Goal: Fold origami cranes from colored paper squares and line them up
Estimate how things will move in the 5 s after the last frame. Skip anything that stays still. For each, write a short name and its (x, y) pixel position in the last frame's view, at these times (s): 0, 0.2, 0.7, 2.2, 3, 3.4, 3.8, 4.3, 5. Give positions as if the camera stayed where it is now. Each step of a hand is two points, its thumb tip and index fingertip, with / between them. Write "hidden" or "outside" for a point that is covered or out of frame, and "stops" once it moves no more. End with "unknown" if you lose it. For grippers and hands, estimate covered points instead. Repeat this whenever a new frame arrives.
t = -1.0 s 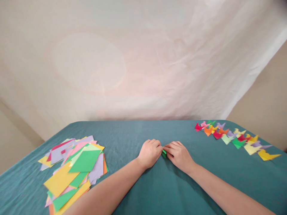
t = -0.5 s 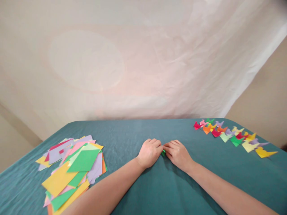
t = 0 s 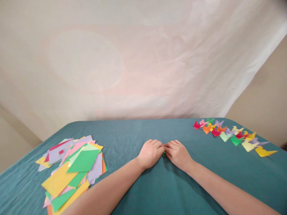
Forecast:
left hand: (164, 151)/(161, 152) (165, 152)/(161, 153) (162, 149)/(161, 150) (160, 149)/(159, 149) (154, 150)/(161, 149) (153, 148)/(162, 147) (155, 149)/(162, 148) (155, 150)/(161, 149) (157, 152)/(162, 148)
right hand: (166, 150)/(162, 151) (166, 150)/(163, 152) (166, 150)/(163, 151) (165, 148)/(160, 147) (166, 150)/(159, 150) (166, 151)/(158, 149) (167, 153)/(159, 151) (170, 155)/(161, 154) (178, 163)/(162, 159)

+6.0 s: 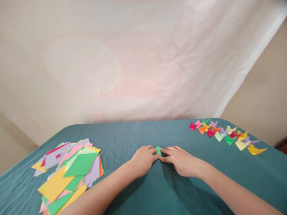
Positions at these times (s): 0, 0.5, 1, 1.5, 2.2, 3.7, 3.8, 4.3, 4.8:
left hand: (155, 161)/(161, 157) (153, 162)/(160, 159) (152, 162)/(161, 160) (154, 159)/(159, 159) (155, 162)/(161, 160) (148, 161)/(160, 158) (148, 162)/(160, 158) (150, 155)/(159, 152) (150, 157)/(158, 153)
right hand: (173, 164)/(159, 161) (179, 155)/(162, 155) (167, 153)/(158, 149) (165, 152)/(158, 150) (167, 152)/(158, 150) (165, 153)/(156, 149) (164, 153)/(155, 150) (164, 154)/(154, 150) (165, 156)/(154, 152)

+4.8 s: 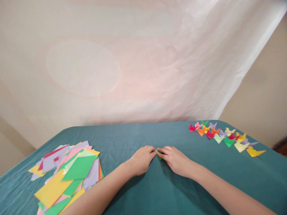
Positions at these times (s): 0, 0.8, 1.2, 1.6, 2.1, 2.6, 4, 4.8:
left hand: (150, 159)/(158, 156) (154, 160)/(158, 159) (154, 163)/(160, 159) (156, 164)/(162, 160) (156, 166)/(162, 162) (156, 166)/(162, 163) (151, 159)/(159, 155) (151, 157)/(160, 155)
right hand: (165, 159)/(154, 154) (165, 156)/(157, 153) (164, 156)/(156, 152) (164, 156)/(156, 152) (164, 156)/(156, 152) (164, 156)/(156, 152) (169, 159)/(159, 161) (166, 157)/(159, 152)

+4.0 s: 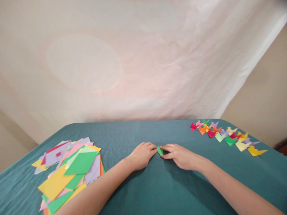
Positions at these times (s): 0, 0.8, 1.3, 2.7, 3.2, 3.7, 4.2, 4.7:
left hand: (152, 156)/(160, 152) (152, 154)/(160, 152) (156, 154)/(160, 152) (157, 150)/(157, 146) (160, 152)/(161, 151) (160, 155)/(161, 150) (157, 153)/(158, 152) (159, 154)/(161, 150)
right hand: (170, 157)/(160, 158) (166, 154)/(160, 149) (164, 154)/(159, 152) (162, 146)/(163, 149) (162, 148)/(162, 148) (163, 153)/(159, 152) stops

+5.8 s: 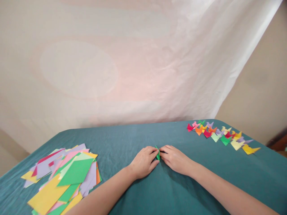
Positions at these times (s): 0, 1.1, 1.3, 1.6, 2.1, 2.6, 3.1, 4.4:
left hand: (159, 162)/(161, 153) (160, 165)/(161, 155) (159, 165)/(161, 157) (159, 166)/(161, 158) (157, 170)/(162, 162) (157, 171)/(162, 162) (153, 164)/(156, 155) (158, 161)/(159, 156)
right hand: (162, 158)/(159, 158) (165, 155)/(157, 153) (162, 155)/(156, 153) (161, 153)/(156, 151) (161, 151)/(155, 147) (166, 157)/(157, 153) (165, 157)/(157, 152) (166, 157)/(158, 155)

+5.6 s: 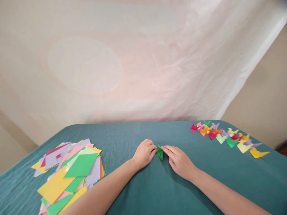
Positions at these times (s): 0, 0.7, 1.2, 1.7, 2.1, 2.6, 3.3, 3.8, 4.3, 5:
left hand: (157, 150)/(157, 152) (157, 150)/(156, 151) (159, 154)/(160, 153) (161, 158)/(161, 154) (162, 163)/(161, 153) (161, 165)/(162, 152) (161, 167)/(161, 152) (160, 167)/(161, 153) (160, 168)/(161, 152) (160, 159)/(162, 151)
right hand: (172, 157)/(160, 149) (170, 158)/(159, 151) (170, 158)/(158, 150) (169, 158)/(158, 150) (169, 158)/(160, 151) (172, 157)/(162, 150) (172, 158)/(162, 151) (171, 158)/(160, 151) (170, 158)/(159, 151) (165, 156)/(159, 153)

